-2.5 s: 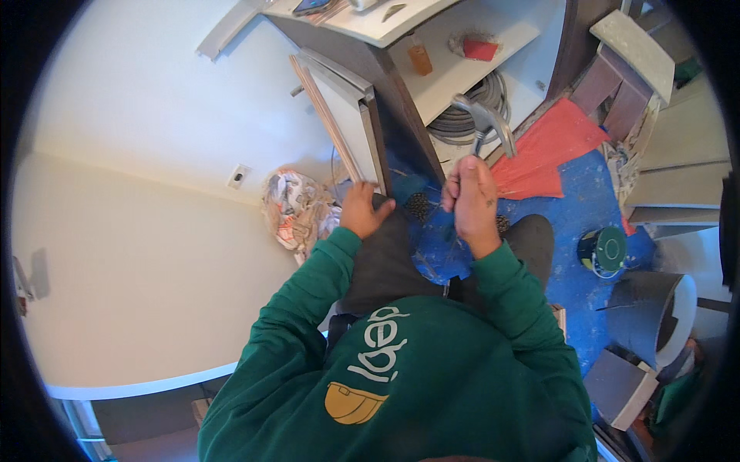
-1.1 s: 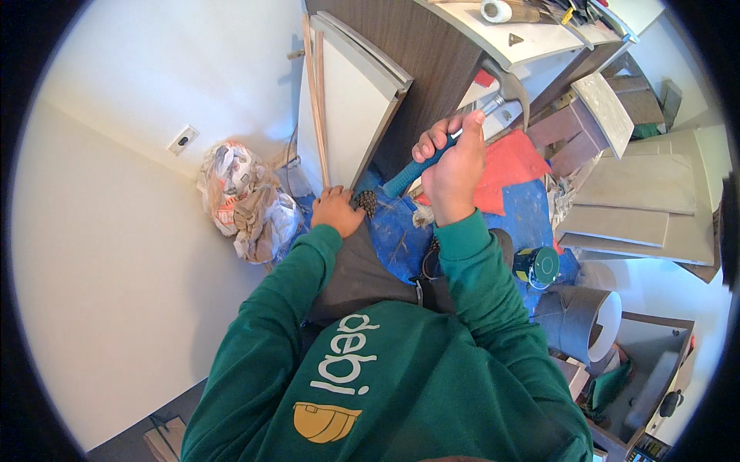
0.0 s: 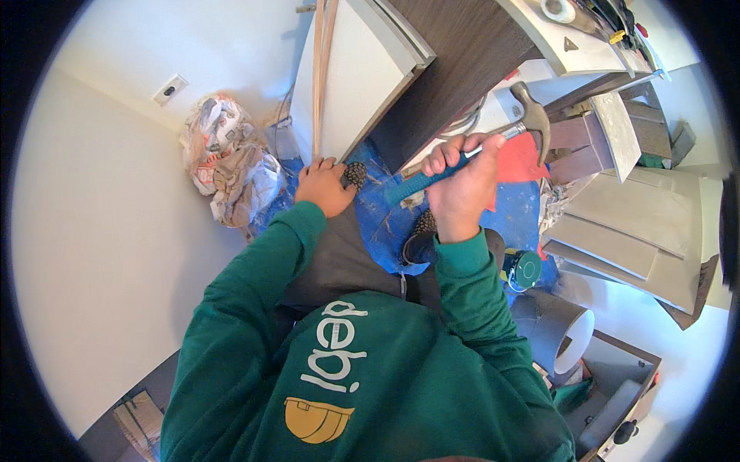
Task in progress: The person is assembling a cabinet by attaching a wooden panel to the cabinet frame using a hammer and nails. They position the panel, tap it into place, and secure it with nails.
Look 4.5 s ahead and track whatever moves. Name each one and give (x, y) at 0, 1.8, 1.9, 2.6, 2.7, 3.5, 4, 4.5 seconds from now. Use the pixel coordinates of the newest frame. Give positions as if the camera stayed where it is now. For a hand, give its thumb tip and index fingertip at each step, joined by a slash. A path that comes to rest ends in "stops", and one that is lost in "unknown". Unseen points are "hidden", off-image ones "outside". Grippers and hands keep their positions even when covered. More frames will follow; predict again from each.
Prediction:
claw hammer with teal grip: (474, 154) (463, 151) (458, 147) (470, 145) (474, 132) (499, 157) (539, 184) (537, 223)
left hand: (350, 188)/(341, 167) (411, 181)/(405, 182) (411, 181)/(406, 182) (410, 176)/(406, 181) (410, 176)/(405, 181) (411, 174)/(404, 178) (460, 145)/(462, 134) (514, 96)/(515, 63)
right hand: (506, 140)/(469, 143) (491, 139)/(468, 146) (486, 133)/(464, 141) (507, 123)/(481, 132) (509, 116)/(482, 126) (520, 138)/(502, 142) (547, 175)/(530, 166) (554, 219)/(530, 207)

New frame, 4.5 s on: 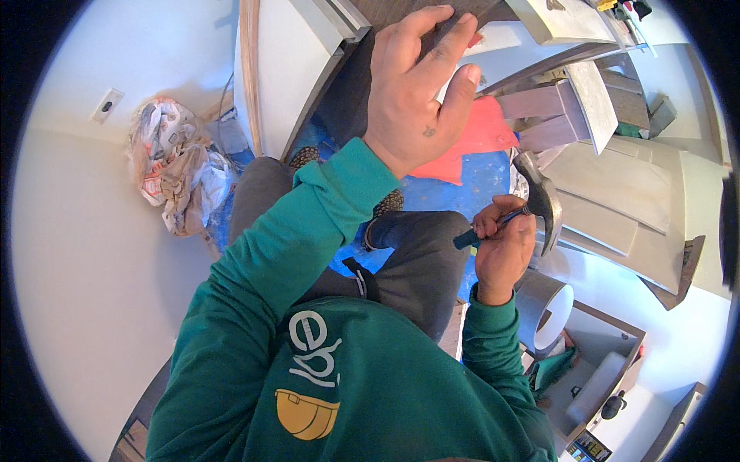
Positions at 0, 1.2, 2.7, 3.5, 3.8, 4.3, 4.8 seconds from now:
claw hammer with teal grip: (505, 221) (441, 129) (441, 201) (401, 214) (401, 216) (400, 213) (410, 221)
left hand: (472, 67)/(471, 23) (348, 191)/(338, 176) (426, 77)/(419, 65) (455, 73)/(436, 60) (462, 72)/(437, 59) (463, 70)/(438, 56) (492, 31)/(476, 16)
right hand: (527, 217)/(497, 200) (436, 121)/(426, 133) (468, 221)/(467, 221) (450, 250)/(455, 245) stops

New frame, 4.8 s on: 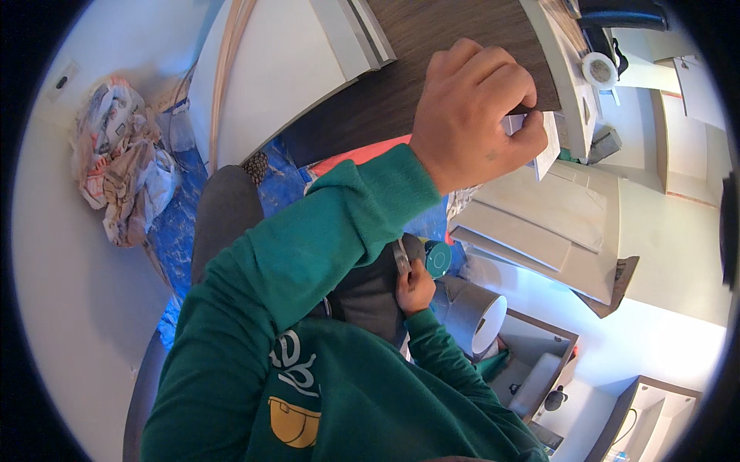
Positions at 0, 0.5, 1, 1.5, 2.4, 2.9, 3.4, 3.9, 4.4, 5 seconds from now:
claw hammer with teal grip: (402, 263) (405, 266) (419, 276) (434, 287) hidden hidden hidden (433, 98) stops
flat metal file with wooden handle: (605, 73) (605, 73) (605, 73) (605, 73) (605, 73) (605, 73) (605, 73) (605, 73) (581, 64) (502, 250)
left hand: (523, 113)/(522, 102) (533, 110)/(539, 106) (500, 161)/(520, 109) (264, 217)/(260, 208) (265, 204)/(254, 197) (260, 203)/(251, 198) (257, 197)/(248, 199) (596, 140)/(589, 107) (573, 69)/(559, 37) (483, 277)/(477, 241)
right hand: (404, 269)/(410, 271) (402, 266)/(408, 269) (398, 262)/(405, 266) (399, 258)/(405, 260) (402, 85)/(404, 85) (404, 83)/(408, 81) (417, 109)/(424, 106) (390, 252)/(397, 245) (390, 246)/(396, 240) (484, 261)/(468, 234)

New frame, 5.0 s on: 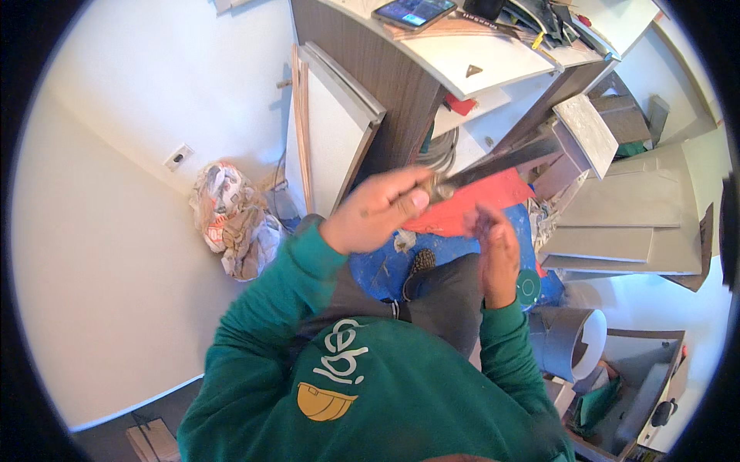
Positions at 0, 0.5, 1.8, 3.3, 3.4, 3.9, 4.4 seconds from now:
flat metal file with wooden handle: (453, 182) (429, 163) (431, 149) (422, 153) stops
left hand: (429, 193)/(440, 186) (433, 172)/(429, 153) (441, 166)/(426, 145) (434, 170)/(420, 150) stops
right hand: (491, 223)/(478, 210) (445, 143)/(439, 143) (443, 117)/(443, 138) (431, 127)/(436, 145) stops

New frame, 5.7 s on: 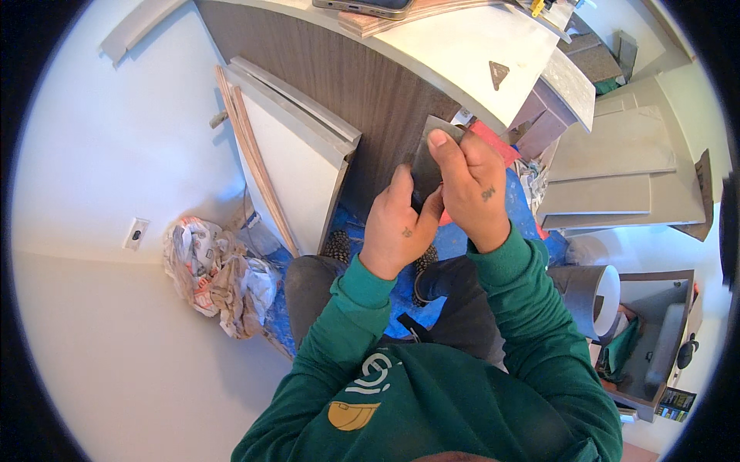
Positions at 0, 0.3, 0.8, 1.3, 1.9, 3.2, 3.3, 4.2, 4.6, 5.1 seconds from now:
left hand: (441, 193)/(415, 170) (438, 193)/(414, 171) (436, 187)/(410, 162) (426, 195)/(401, 171) (430, 193)/(406, 172) (433, 197)/(411, 178) (434, 196)/(412, 178) (441, 186)/(425, 175) (433, 189)/(409, 169) (438, 186)/(419, 171)
right hand: (433, 135)/(447, 166) (430, 138)/(439, 164) (436, 120)/(438, 147) (423, 134)/(438, 165) (427, 130)/(435, 157) (430, 133)/(437, 151) (430, 133)/(437, 150) (429, 125)/(438, 141) (437, 127)/(434, 136) (436, 122)/(437, 138)

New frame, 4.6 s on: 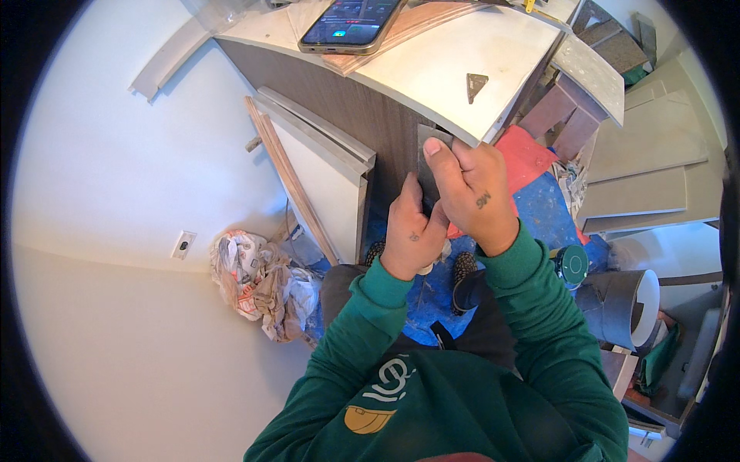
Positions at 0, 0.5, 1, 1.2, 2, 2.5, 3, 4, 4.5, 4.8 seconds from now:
flat metal file with wooden handle: (428, 186) (428, 186) (426, 186) (423, 186) (415, 177) (444, 233) (498, 301) (487, 292) (482, 287) (480, 287)
left hand: (446, 201)/(425, 183) (450, 198)/(433, 184) (449, 194)/(433, 187) (442, 195)/(423, 184) (433, 188)/(413, 175) (460, 248)/(443, 221) (458, 183)/(431, 134) (427, 131)/(417, 135) (442, 149)/(438, 128) (452, 155)/(446, 128)
right hand: (429, 145)/(432, 152) (427, 140)/(434, 154) (425, 140)/(428, 152) (424, 138)/(428, 153) (422, 134)/(422, 143) (454, 210)/(451, 209) (519, 252)/(506, 262) (504, 241)/(492, 254) (503, 233)/(487, 247) (503, 230)/(486, 245)

